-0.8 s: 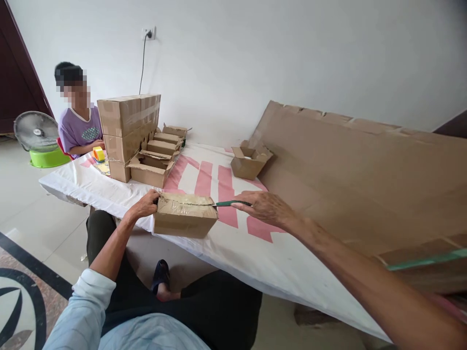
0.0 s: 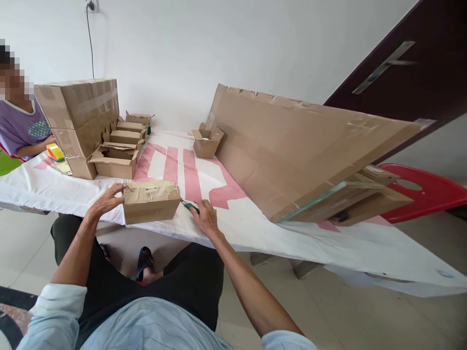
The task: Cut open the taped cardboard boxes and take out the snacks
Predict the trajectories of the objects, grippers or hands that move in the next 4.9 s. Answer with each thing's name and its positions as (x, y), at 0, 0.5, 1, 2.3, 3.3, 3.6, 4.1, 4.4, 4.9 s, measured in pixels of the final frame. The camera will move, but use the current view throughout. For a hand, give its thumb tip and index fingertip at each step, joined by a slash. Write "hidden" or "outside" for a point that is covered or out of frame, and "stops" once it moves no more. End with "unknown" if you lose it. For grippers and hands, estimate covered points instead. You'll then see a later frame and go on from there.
green utility knife: (192, 207) (194, 218) stops
left hand: (127, 199)/(134, 192) (128, 199)/(131, 181) (128, 200)/(133, 184) (141, 216)/(137, 194) (138, 214)/(137, 192) (136, 213)/(134, 193) (134, 203)/(134, 199) (136, 202)/(132, 198) (134, 198)/(132, 197)
right hand: (190, 207)/(189, 205) (172, 199)/(170, 192) (166, 215)/(164, 207) (163, 200)/(158, 194) (179, 192)/(175, 192) (176, 192)/(172, 192) (166, 196)/(162, 200) stops

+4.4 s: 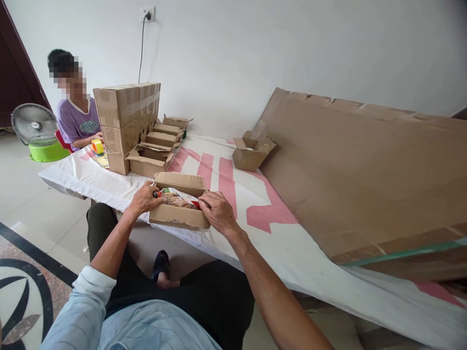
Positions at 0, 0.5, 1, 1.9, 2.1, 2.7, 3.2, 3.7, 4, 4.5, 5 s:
red and clear rice cracker bag: (179, 198) (183, 196) (185, 195) (176, 191) (175, 191) (187, 180) (193, 164) (192, 161) (190, 161) (192, 160) (205, 145)
left hand: (165, 200)/(161, 195) (164, 195)/(161, 194) (163, 188)/(162, 191) (166, 201)/(162, 176) (164, 202)/(162, 175) (165, 204)/(164, 174) (165, 184)/(164, 168) (162, 152)/(159, 153) (169, 145)/(161, 150) (179, 138)/(166, 139) (182, 153)/(178, 152)
right hand: (199, 199)/(194, 204) (200, 200)/(193, 201) (197, 199)/(192, 199) (186, 192)/(184, 197) (182, 195)/(183, 198) (204, 171)/(204, 178) (213, 159)/(214, 169) (206, 170)/(201, 175) (201, 179)/(198, 181) (194, 184)/(200, 184) (198, 174)/(201, 170)

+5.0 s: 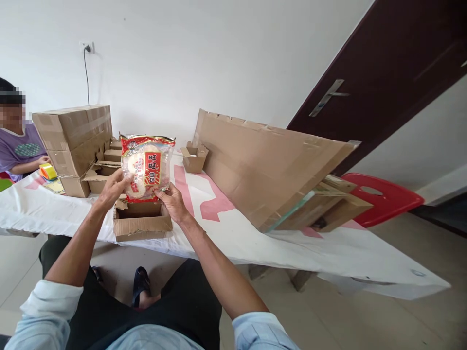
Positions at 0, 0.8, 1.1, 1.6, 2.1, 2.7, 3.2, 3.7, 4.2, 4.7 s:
red and clear rice cracker bag: (146, 168) (142, 177) (137, 170) (136, 170) (137, 171) (137, 172) (138, 178) (140, 180) (145, 184) (144, 185)
left hand: (134, 174)/(133, 172) (136, 193)/(129, 175) (131, 188)/(123, 170) (130, 187)/(120, 171) (131, 187)/(123, 173) (129, 187)/(122, 178) (128, 190)/(121, 178) (129, 191)/(123, 180) (130, 193)/(128, 183) (131, 197)/(127, 184)
right hand: (152, 190)/(156, 186) (145, 198)/(154, 192) (151, 197)/(155, 192) (150, 197)/(155, 200) (152, 193)/(155, 199) (153, 198)/(152, 201) (157, 202)/(166, 212) (162, 208)/(163, 219) (161, 220)/(166, 224) (159, 208)/(166, 214)

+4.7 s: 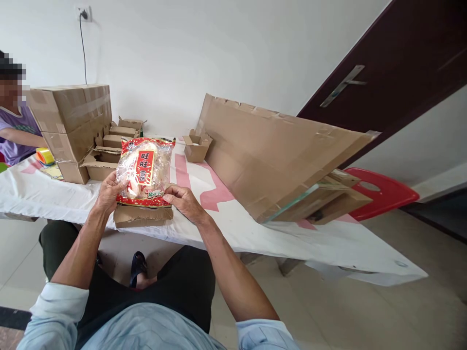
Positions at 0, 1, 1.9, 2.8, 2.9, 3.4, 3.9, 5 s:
red and clear rice cracker bag: (144, 172) (143, 171) (142, 172) (142, 169) (142, 168) (141, 166) (140, 169) (114, 131)
left hand: (130, 184)/(126, 171) (129, 182)/(125, 171) (127, 183)/(126, 173) (127, 181)/(125, 171) (127, 181)/(125, 171) (132, 179)/(130, 164) (130, 180)/(129, 168) (111, 152)/(102, 146)
right hand: (159, 196)/(166, 201) (159, 185)/(158, 186) (157, 181)/(165, 190) (162, 174)/(171, 188) (162, 174)/(168, 186) (156, 170)/(159, 175) (152, 171)/(157, 175) (148, 176)/(151, 167)

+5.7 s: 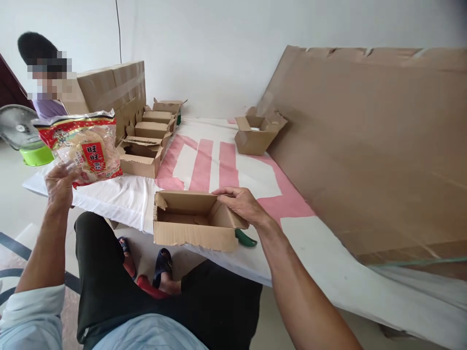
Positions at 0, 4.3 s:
small cardboard box with torn flaps: (196, 220) (175, 203)
red and clear rice cracker bag: (82, 148) (139, 156)
left hand: (88, 169)/(74, 164) (153, 217)/(154, 208)
right hand: (216, 198)/(211, 196) (202, 195)/(200, 204)

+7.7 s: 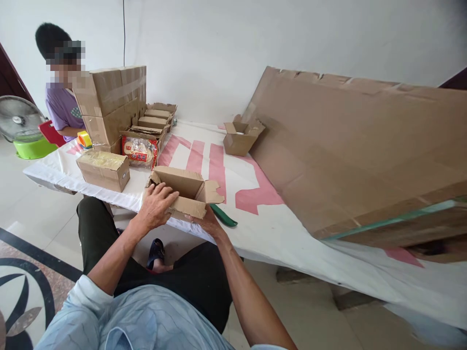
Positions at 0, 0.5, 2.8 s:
small cardboard box with torn flaps: (180, 193) (179, 191) (175, 183)
left hand: (167, 211)/(179, 194) (147, 200)/(159, 188) (100, 176)/(109, 165)
right hand: (184, 215)/(191, 202) (183, 214)/(189, 199) (179, 203)/(188, 190)

